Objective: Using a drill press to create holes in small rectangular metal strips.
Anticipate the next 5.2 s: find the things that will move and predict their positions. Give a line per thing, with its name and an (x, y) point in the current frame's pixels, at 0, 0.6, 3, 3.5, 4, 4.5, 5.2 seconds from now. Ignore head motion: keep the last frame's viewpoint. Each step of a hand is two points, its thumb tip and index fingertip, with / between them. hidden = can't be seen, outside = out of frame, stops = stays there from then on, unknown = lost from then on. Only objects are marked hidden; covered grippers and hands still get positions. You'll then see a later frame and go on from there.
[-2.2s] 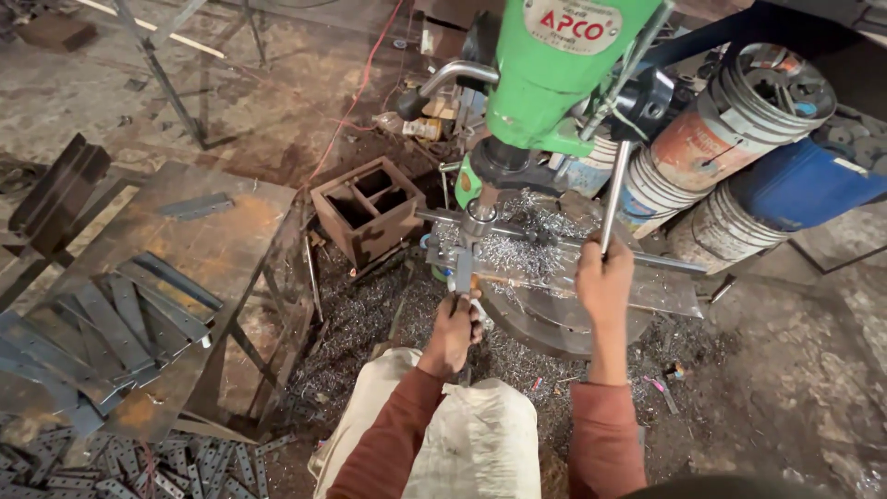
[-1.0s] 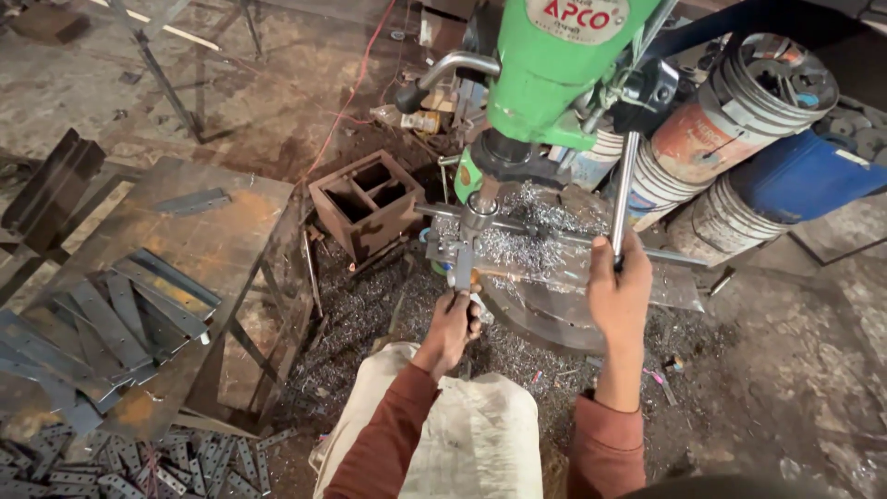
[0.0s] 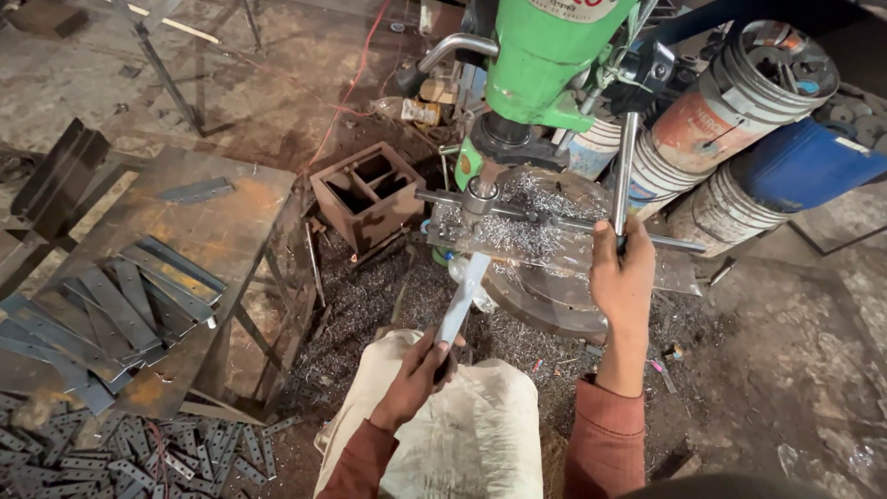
blue-grey metal strip: (460, 305) (467, 320) (292, 406) outside hidden hidden hidden
chrome drill press feed lever with black grip: (622, 189) (622, 177) hidden hidden hidden (624, 148) (637, 158)
left hand: (444, 345)/(461, 342) (446, 362)/(463, 362) (297, 430)/(298, 418) outside (155, 311)/(125, 311) (143, 292)/(126, 293) (422, 300)/(424, 290)

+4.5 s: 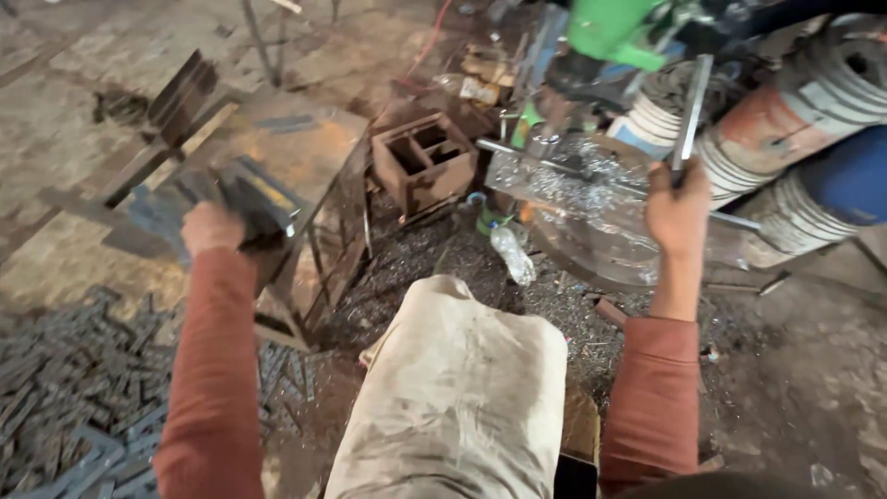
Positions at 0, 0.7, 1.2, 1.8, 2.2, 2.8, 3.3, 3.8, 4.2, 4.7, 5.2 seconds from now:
rust-streaked metal strip: hidden (499, 232) (519, 231) (529, 231) (522, 219) (521, 217) (519, 226) (520, 224) (521, 225) (520, 220) (529, 238)
chrome drill press feed lever with black grip: (690, 125) (702, 134) (698, 134) (702, 142) (701, 142) (680, 150) (673, 148) (685, 161) (679, 155) (684, 155) (696, 155)
left hand: (232, 214)/(218, 214) (473, 254)/(475, 247) (523, 258)/(523, 257) (524, 263)/(523, 264) (523, 238)/(523, 242) (525, 240)/(531, 238) (521, 249)/(528, 246) (524, 245)/(529, 245) (525, 246)/(525, 248) (523, 245)/(523, 248) (532, 272)/(534, 281)
right hand: (659, 162)/(669, 167) (670, 171)/(680, 175) (668, 174)/(677, 183) (670, 180)/(676, 185) (682, 188)/(676, 182) (650, 185)/(649, 180) (651, 160)/(655, 155) (662, 198)/(662, 189) (650, 177)/(651, 177) (658, 182)/(662, 185) (666, 186)/(671, 189)

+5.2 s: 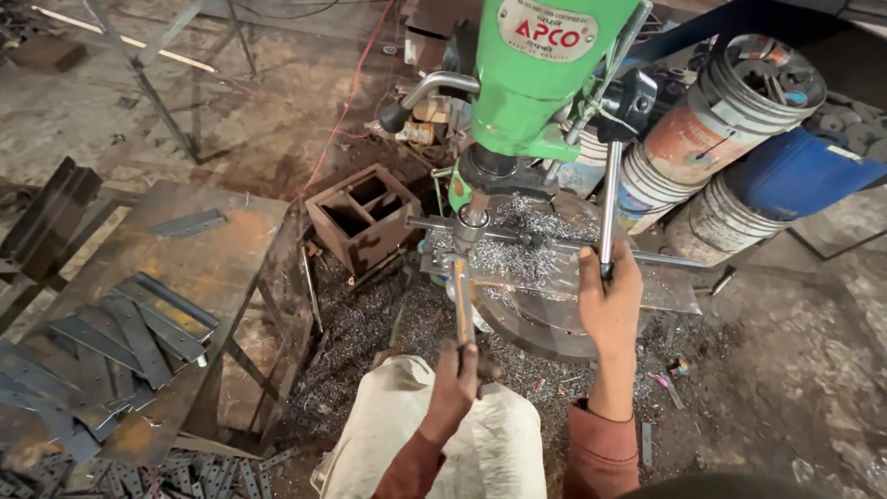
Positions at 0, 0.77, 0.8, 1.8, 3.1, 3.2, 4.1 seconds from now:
rust-streaked metal strip: (463, 308) (453, 458) (459, 458) (460, 297) (458, 279) stops
chrome drill press feed lever with black grip: (610, 215) (611, 216) (611, 216) (612, 214) (596, 190) (595, 191) (588, 198)
left hand: (472, 346)/(476, 353) (434, 460)/(429, 457) (434, 464)/(429, 461) (464, 330)/(466, 308) (460, 304)/(465, 301) (460, 305)/(465, 300) (455, 301)/(456, 300)
right hand: (587, 251)/(593, 251) (586, 254)/(590, 259) (586, 255)/(590, 260) (588, 253)/(592, 260) (572, 202)/(577, 208) (573, 202)/(578, 207) (564, 220)/(570, 227)

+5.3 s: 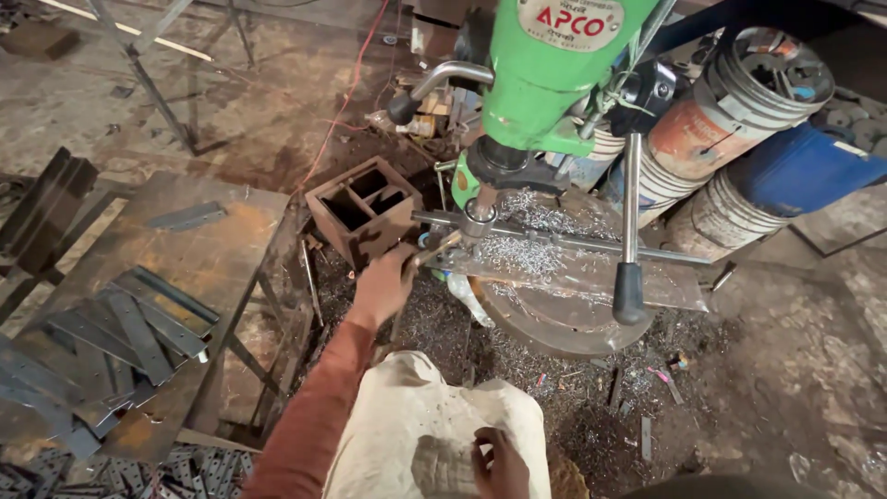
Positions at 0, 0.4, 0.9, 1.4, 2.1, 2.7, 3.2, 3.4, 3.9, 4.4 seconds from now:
rust-streaked metal strip: (434, 251) (423, 247) (411, 233) (423, 238) (426, 236) (430, 222) (390, 211) (395, 216) (428, 223) (433, 226)
left hand: (413, 260)/(414, 251) (411, 250)/(399, 247) (379, 239)/(373, 232) (403, 249)/(397, 240) (396, 229)/(398, 222) (406, 218)/(423, 212) (369, 194)/(369, 182) (372, 201)/(366, 188) (407, 210)/(419, 205) (409, 215)/(420, 210)

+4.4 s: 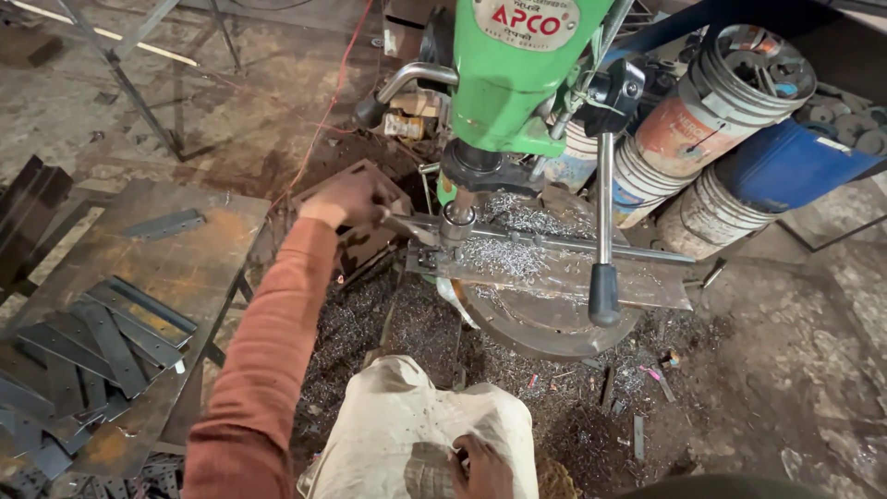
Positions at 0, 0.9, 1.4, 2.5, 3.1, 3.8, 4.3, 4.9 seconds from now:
rust-streaked metal strip: (409, 229) (336, 247) (476, 377) (490, 232) (500, 231) (486, 240) (490, 249) (481, 257)
left hand: (383, 218)/(395, 213) (308, 265)/(316, 261) (477, 405)/(476, 399) (444, 370)/(449, 360) (448, 373)/(453, 361) stops
right hand: (452, 455)/(458, 446) (453, 448)/(458, 436) (483, 419)/(486, 403) (507, 235)/(512, 222) (516, 234)/(524, 223) (511, 242)/(518, 236) (514, 254)/(522, 249) (505, 262)/(514, 256)

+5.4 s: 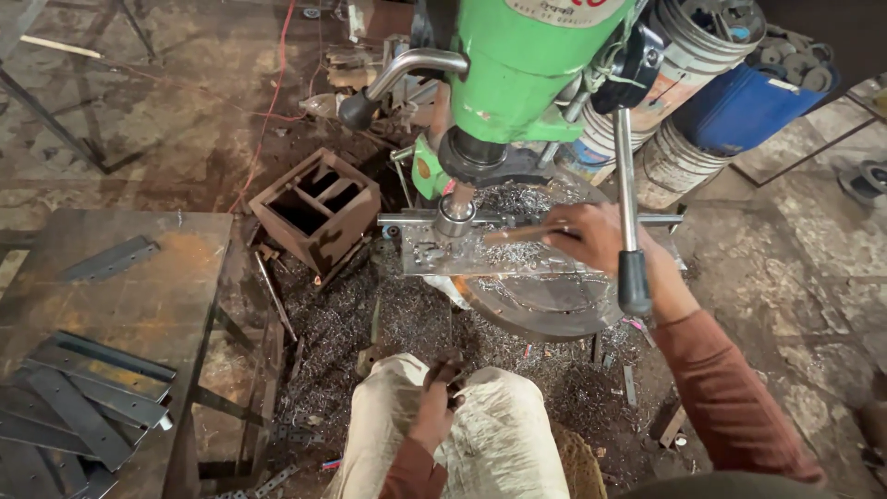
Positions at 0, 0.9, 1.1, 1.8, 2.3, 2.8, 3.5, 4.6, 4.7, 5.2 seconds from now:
rust-streaked metal strip: (520, 234) (507, 269) (505, 268) (521, 256) (527, 269) (539, 260) (512, 269) (507, 270) (494, 265) (533, 255)
right hand: (543, 244)/(545, 230) (521, 303)/(520, 281) (512, 296)/(509, 277) (525, 293)/(523, 277) (533, 304)/(535, 291) (559, 311)/(554, 300) (531, 315)/(526, 306) (518, 293)/(516, 277) (509, 288)/(508, 274) (552, 299)/(548, 284)

